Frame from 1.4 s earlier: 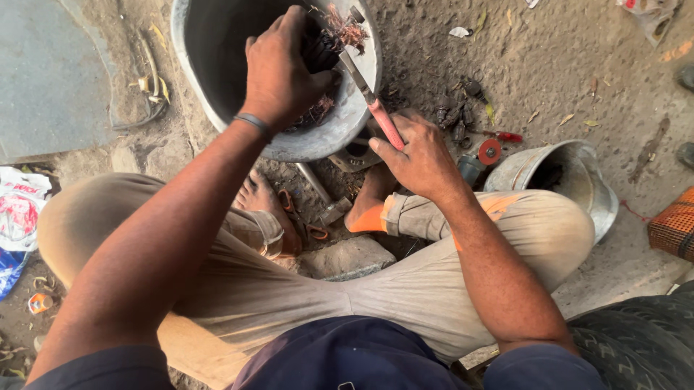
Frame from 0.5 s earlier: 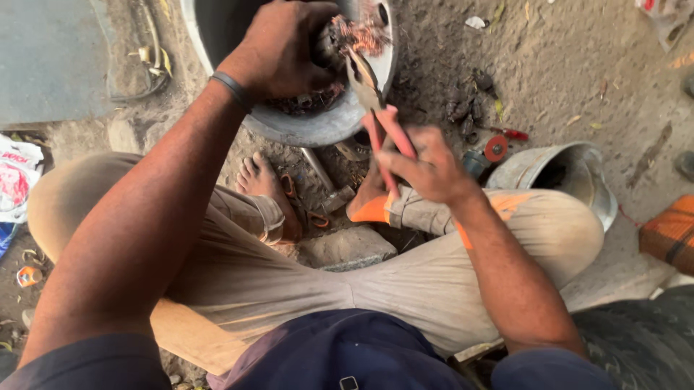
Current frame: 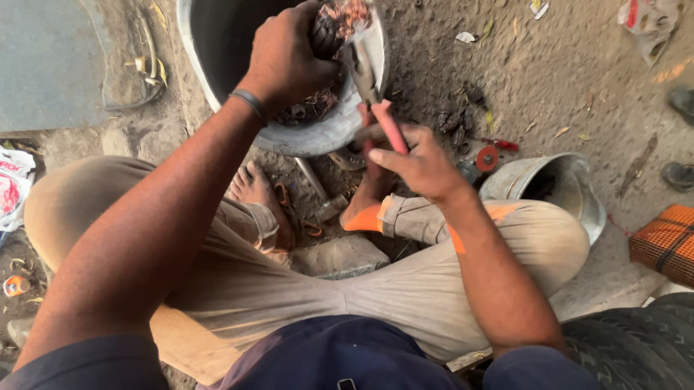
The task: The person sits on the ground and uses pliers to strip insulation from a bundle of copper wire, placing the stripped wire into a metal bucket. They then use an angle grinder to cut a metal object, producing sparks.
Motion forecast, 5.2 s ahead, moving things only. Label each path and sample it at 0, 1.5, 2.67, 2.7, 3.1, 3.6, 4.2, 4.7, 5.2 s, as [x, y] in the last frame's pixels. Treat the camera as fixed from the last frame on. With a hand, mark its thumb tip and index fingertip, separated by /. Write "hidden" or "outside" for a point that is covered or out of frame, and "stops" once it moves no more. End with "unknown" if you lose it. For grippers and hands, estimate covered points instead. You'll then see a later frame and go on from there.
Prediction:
red-handled pliers: [374, 105] [375, 134] [385, 144] [383, 137] [376, 111] [376, 119] [382, 110] [377, 108] [377, 104]
dark metal motor armature: [324, 36] [330, 75] [349, 71] [347, 68] [336, 54] [334, 59] [339, 54] [326, 44] [329, 52]
tangled copper wire bundle: [349, 16] [360, 61] [379, 44] [377, 41] [355, 31] [357, 27] [355, 24] [343, 19] [341, 30]
left hand: [335, 65]/[333, 22] [327, 105]/[337, 62] [367, 121]/[392, 90] [366, 114]/[387, 80] [338, 77]/[332, 52] [354, 85]/[348, 64] [347, 82]/[342, 49] [330, 66]/[316, 40] [334, 69]/[326, 42]
right hand: [375, 158]/[367, 139] [381, 177]/[382, 183] [410, 211]/[394, 220] [408, 205]/[393, 212] [383, 159]/[368, 137] [377, 164]/[381, 175] [379, 154]/[376, 127] [374, 150]/[379, 130] [373, 144]/[384, 129]

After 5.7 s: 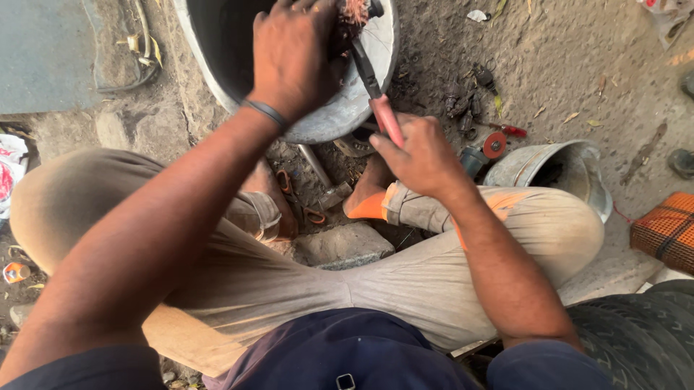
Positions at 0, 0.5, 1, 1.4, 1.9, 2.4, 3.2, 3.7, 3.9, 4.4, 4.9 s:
red-handled pliers: [377, 97] [413, 123] [379, 97] [380, 117] [402, 93] [388, 99] [368, 108] [411, 88] [421, 81] [395, 89] [386, 95]
dark metal motor armature: [337, 39] [355, 32] [345, 36] [328, 37] [359, 14] [345, 22] [339, 27] [356, 26] [371, 44] [340, 38] [338, 41]
tangled copper wire bundle: [352, 11] outside [360, 1] [362, 2] outside outside [368, 7] outside outside [350, 3] [357, 8]
left hand: [337, 56]/[329, 27] [370, 74]/[386, 21] [343, 53]/[337, 15] [341, 77]/[336, 30] [379, 58]/[389, 4] [354, 52]/[366, 10] [329, 58]/[327, 24] [378, 64]/[388, 16] [377, 78]/[384, 39] [340, 64]/[339, 38] [342, 62]/[334, 21]
right hand: [374, 141]/[387, 142] [438, 169]/[385, 129] [372, 139]/[381, 122] [383, 163]/[385, 167] [425, 153]/[411, 158] [413, 170]/[378, 147] [367, 148]/[373, 149] [434, 139]/[417, 151] [432, 131]/[418, 143] [397, 144]/[384, 124] [387, 140]/[397, 123]

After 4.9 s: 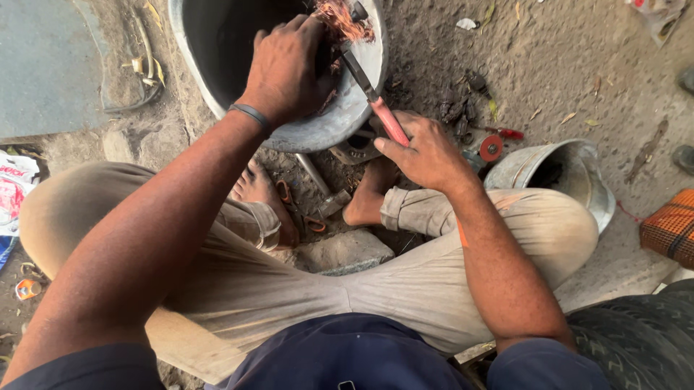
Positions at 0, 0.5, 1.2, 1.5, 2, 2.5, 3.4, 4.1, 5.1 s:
red-handled pliers: [375, 101] [366, 106] [366, 114] [385, 101] [362, 111] [378, 110] [367, 116] [372, 97] [380, 97]
dark metal motor armature: [326, 52] [324, 56] [320, 51] [340, 37] [332, 55] [338, 48] [339, 61] [334, 36] [342, 41]
tangled copper wire bundle: [343, 19] [341, 37] [351, 32] outside [352, 37] [350, 2] [361, 43] outside outside
left hand: [331, 71]/[321, 33] [307, 79]/[312, 14] [327, 63]/[323, 34] [363, 65]/outside [315, 66]/[320, 6] [372, 74]/[363, 21] [323, 62]/[330, 23] [345, 63]/[343, 9] [369, 61]/[356, 8]
right hand: [378, 144]/[388, 127] [371, 147]/[381, 135] [375, 147]/[368, 159] [409, 146]/[384, 149] [364, 150]/[372, 141] [399, 147]/[391, 160] [364, 157]/[383, 151] [387, 144]/[373, 143] [406, 138]/[394, 151]

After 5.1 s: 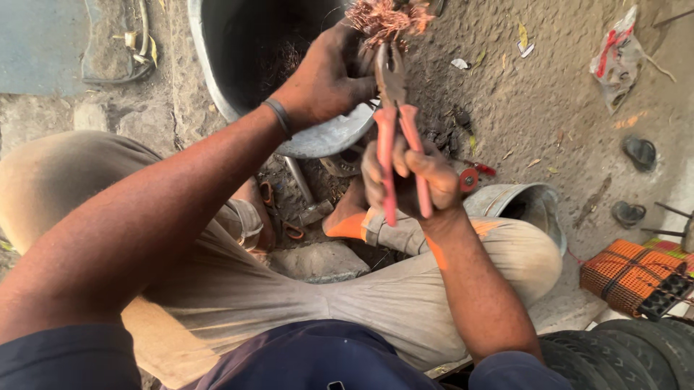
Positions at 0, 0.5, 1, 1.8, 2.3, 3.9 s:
red-handled pliers: [396, 117] [367, 123] [410, 117] [377, 126] [386, 119] [376, 124]
dark metal motor armature: [362, 58] [348, 64] [374, 66] [322, 41] [334, 68] [340, 59]
tangled copper wire bundle: [387, 18] [373, 50] [399, 21] [346, 11] [353, 16] [363, 36]
left hand: [385, 81]/[381, 31] [332, 73]/[346, 19] [390, 100]/[397, 49] [343, 60]/[337, 33] [343, 35]/[348, 51] [354, 94]/[354, 59]
right hand: [415, 159]/[400, 169] [361, 160]/[368, 138] [428, 158]/[412, 173] [376, 167]/[382, 140] [379, 157]/[387, 131] [375, 164]/[362, 154]

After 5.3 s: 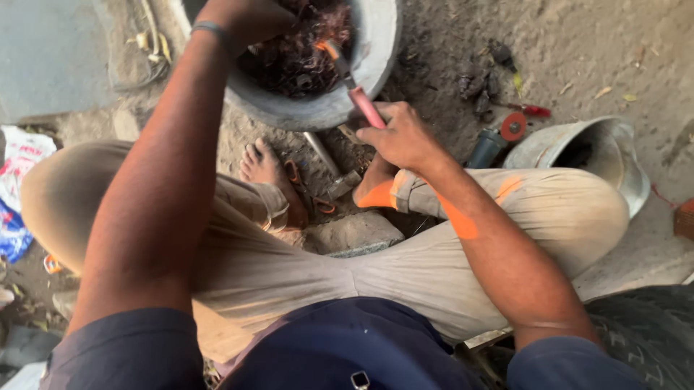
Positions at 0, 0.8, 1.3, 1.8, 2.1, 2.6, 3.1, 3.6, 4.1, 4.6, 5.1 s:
red-handled pliers: [356, 93] [358, 87] [351, 91] [370, 93] [373, 82] [367, 84] [361, 89] [368, 72] [363, 81] [364, 72] [369, 70]
dark metal motor armature: [284, 13] [304, 17] [302, 12] [300, 7] [299, 4] [324, 26] outside [312, 12] [321, 20] [325, 9] [328, 9]
tangled copper wire bundle: [325, 27] [331, 7] [331, 11] [338, 31] [329, 3] [348, 11] [346, 16] [331, 1] [345, 12] outside outside
left hand: [298, 24]/[291, 13] [316, 30]/[307, 1] unknown
right hand: [364, 133]/[369, 117] [356, 119]/[364, 132] [349, 124]/[353, 131] [371, 128]/[377, 114] [378, 125]/[378, 85] [361, 114]/[376, 125] [360, 126]/[365, 130] [371, 122]/[377, 97] [358, 117]/[371, 125] [379, 94]/[371, 117] [364, 116]/[370, 86]

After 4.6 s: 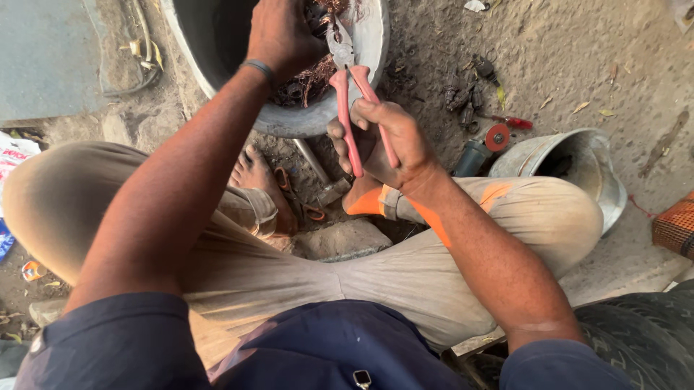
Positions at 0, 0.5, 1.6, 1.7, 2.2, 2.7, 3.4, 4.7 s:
red-handled pliers: [350, 80] [356, 79] [346, 107] [346, 106] [358, 113] [367, 121] [383, 75] [373, 83]
dark metal motor armature: [314, 22] [318, 22] hidden hidden [299, 1] [299, 6] [299, 13] [262, 27]
tangled copper wire bundle: [334, 9] [339, 10] [320, 25] [324, 38] [332, 50] [323, 56] stops
left hand: [333, 33]/[316, 4] [306, 37]/[305, 12] outside outside [317, 23]/outside unknown
right hand: [364, 102]/[357, 123] [351, 123]/[357, 94] [350, 144]/[350, 143] [351, 143]/[352, 138] [373, 142]/[373, 133] [381, 142]/[365, 116] [406, 126]/[387, 86] [384, 126]/[387, 104]

